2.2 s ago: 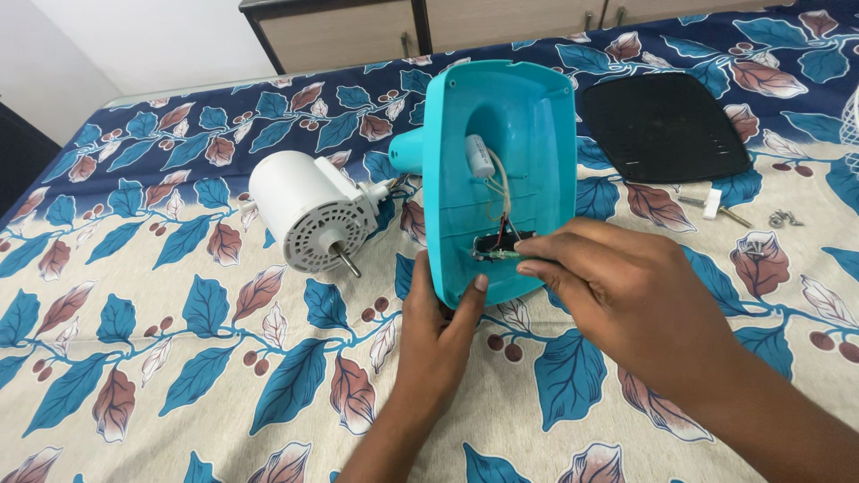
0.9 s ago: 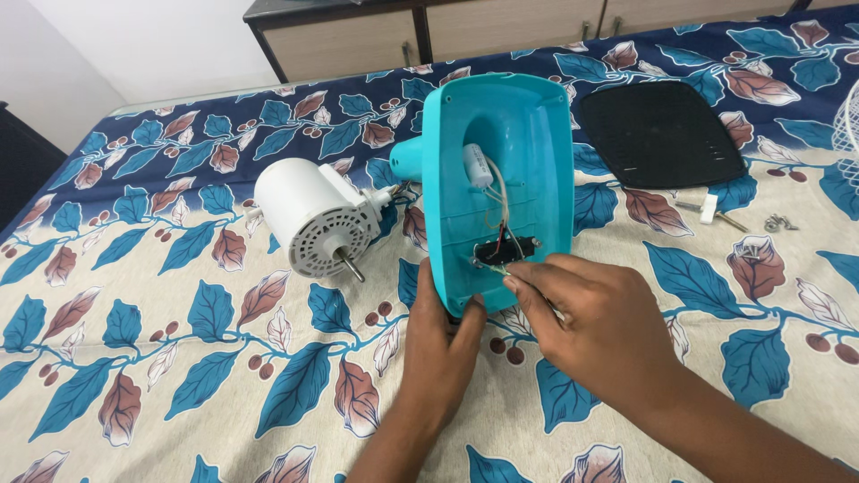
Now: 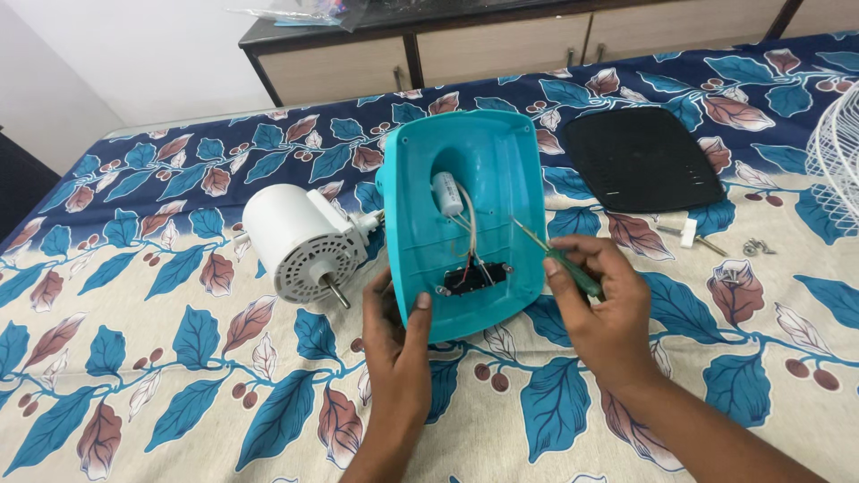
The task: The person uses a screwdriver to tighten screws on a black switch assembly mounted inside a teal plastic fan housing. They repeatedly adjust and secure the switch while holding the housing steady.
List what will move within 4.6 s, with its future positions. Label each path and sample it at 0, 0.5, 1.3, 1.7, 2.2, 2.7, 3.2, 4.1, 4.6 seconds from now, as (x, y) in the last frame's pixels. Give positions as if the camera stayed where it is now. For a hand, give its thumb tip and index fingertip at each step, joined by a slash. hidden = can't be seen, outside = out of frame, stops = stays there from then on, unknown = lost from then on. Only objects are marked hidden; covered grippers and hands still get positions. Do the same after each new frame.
teal plastic fan housing: (464, 224) (441, 232) stops
green-handled screwdriver: (556, 256) (560, 280) (555, 284) (544, 287) (520, 275) stops
left hand: (422, 299)/(405, 267) (401, 298)/(382, 265) (403, 301)/(395, 265) (406, 285)/(401, 266) (400, 282)/(418, 281) (400, 287)/(417, 280) (401, 288)/(418, 285) (401, 287)/(419, 293) (403, 289)/(418, 283)
right hand: (549, 267)/(552, 248) (557, 279)/(554, 281) (549, 285)/(550, 287) (533, 302)/(534, 283) (564, 293)/(535, 266) (531, 298)/(529, 278) (555, 295)/(530, 269) (546, 301)/(531, 278) (533, 290)/(530, 287)

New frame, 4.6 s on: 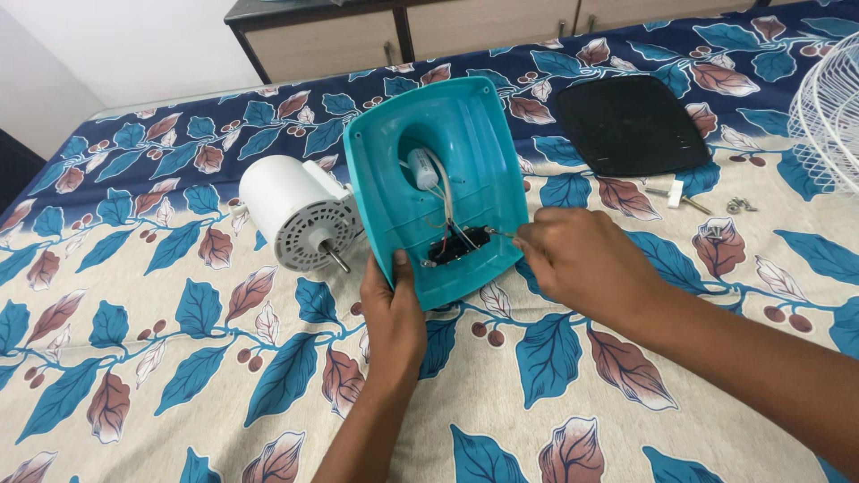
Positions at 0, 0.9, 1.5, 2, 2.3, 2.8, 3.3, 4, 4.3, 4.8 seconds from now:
green-handled screwdriver: (511, 236) (487, 283) (468, 270) (464, 274) (473, 277) (558, 243) (554, 242) (514, 229) stops
left hand: (398, 250)/(413, 246) (422, 271)/(409, 231) (424, 273)/(411, 235) (428, 277)/(405, 229) (425, 276)/(409, 230) (419, 273)/(409, 230) (419, 273)/(403, 226) (410, 251)/(421, 258) stops
right hand: (523, 247)/(521, 245) (491, 299)/(480, 274) (503, 298)/(473, 266) (489, 314)/(469, 274) (489, 292)/(476, 276) (548, 248)/(543, 236) (544, 252)/(539, 236) (550, 246)/(525, 222) (548, 248)/(520, 220) (523, 244)/(522, 244)

